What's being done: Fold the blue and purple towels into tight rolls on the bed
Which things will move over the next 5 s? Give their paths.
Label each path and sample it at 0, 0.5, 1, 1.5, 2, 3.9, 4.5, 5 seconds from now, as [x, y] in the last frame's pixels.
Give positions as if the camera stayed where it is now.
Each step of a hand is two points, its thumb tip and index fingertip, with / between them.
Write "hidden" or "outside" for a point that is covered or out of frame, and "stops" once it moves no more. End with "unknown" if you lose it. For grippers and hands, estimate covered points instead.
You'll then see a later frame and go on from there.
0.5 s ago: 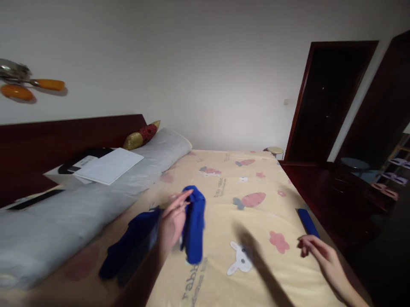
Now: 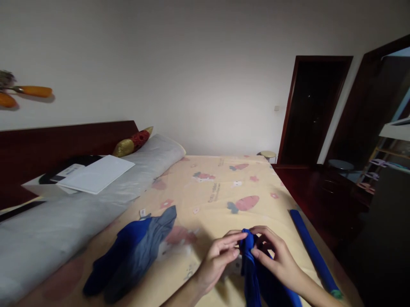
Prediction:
blue towel: [258, 273] [248, 275] [247, 271] [256, 267] [256, 247] [236, 255] [235, 262] [235, 260]
left hand: [240, 251]/[247, 235] [249, 255]/[251, 242] [253, 253]/[256, 252] [187, 228]/[184, 225] unknown
right hand: [254, 251]/[250, 233] [255, 246]/[247, 238] [256, 244]/[247, 241] [314, 217]/[308, 215] [343, 216]/[336, 212] [314, 274]/[314, 273] [323, 294]/[319, 290] [294, 261]/[291, 261]

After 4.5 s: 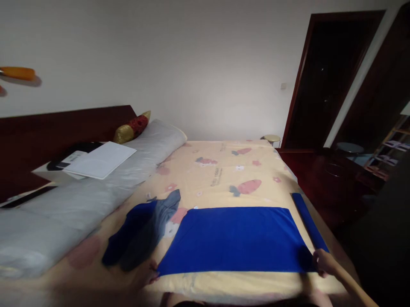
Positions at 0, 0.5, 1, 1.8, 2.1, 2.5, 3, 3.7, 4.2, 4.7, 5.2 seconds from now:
right hand: [318, 269]/[315, 266] [293, 241]/[290, 240] [238, 249]/[235, 235] [239, 248]/[240, 235] [260, 248]/[265, 236] [290, 253]/[297, 241] [246, 244]/[243, 232] [238, 247]/[236, 235] [284, 249]/[290, 237] [243, 240]/[242, 229] [238, 233]/[235, 223]

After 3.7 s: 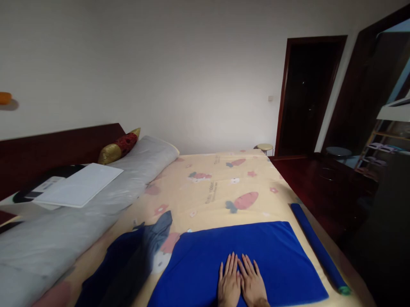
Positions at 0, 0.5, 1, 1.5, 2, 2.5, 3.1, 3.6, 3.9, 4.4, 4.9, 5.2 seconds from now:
left hand: [235, 275]/[238, 257] [180, 288]/[172, 277] [229, 263]/[229, 247] [234, 258]/[237, 243] [194, 258]/[191, 246] [235, 246]/[236, 233] [198, 240]/[197, 233] [189, 242]/[187, 233] [185, 240]/[182, 231] [231, 237]/[234, 224] [203, 241]/[200, 232] [193, 243]/[187, 235]
right hand: [239, 275]/[237, 260] [291, 271]/[295, 256] [245, 266]/[243, 251] [238, 257]/[235, 245] [283, 245]/[286, 233] [240, 247]/[238, 235] [280, 233]/[285, 223] [280, 233]/[285, 223] [280, 232]/[286, 224] [245, 236]/[243, 225] [275, 233]/[279, 223] [282, 231]/[288, 224]

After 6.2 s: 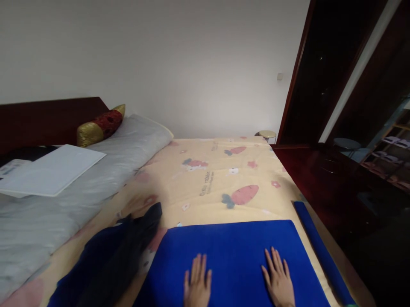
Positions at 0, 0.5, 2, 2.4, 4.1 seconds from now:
left hand: [205, 274]/[203, 256] [161, 284]/[151, 277] [226, 287]/[228, 267] [217, 291]/[213, 270] unknown
right hand: [261, 268]/[266, 250] [297, 278]/[300, 258] [232, 288]/[234, 267] [251, 287]/[257, 265] [281, 262]/[286, 246]

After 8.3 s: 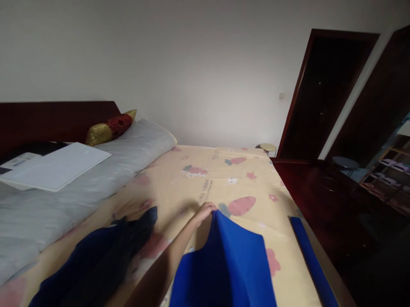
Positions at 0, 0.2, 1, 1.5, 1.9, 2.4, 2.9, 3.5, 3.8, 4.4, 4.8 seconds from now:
blue towel: [225, 263] [236, 248] [218, 229] [223, 230] [227, 227] [226, 230] [227, 211] [226, 276] [228, 279] [227, 284] [227, 282]
left hand: [219, 208]/[216, 211] [199, 192]/[199, 195] [164, 195]/[170, 192] [175, 202]/[175, 197] [181, 199]/[177, 202] [180, 202]/[178, 204] [187, 190]/[187, 190] unknown

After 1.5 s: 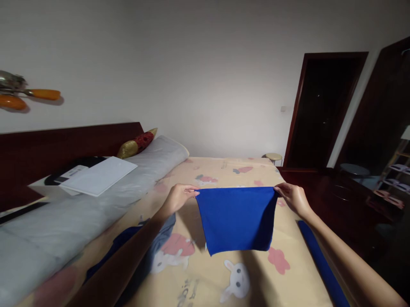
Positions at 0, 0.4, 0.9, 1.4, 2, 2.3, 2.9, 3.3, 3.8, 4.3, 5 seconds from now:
blue towel: [236, 218] [239, 217] [238, 220] [239, 206] [240, 268] [241, 273] [240, 277] [241, 277] [241, 278] [241, 281] [241, 281]
left hand: [201, 194]/[200, 191] [204, 193]/[201, 196] [204, 195]/[201, 198] [208, 186]/[207, 188] unknown
right hand: [274, 187]/[275, 191] [276, 188]/[278, 196] [274, 191]/[279, 199] [273, 187]/[272, 192] [275, 305]/outside unknown

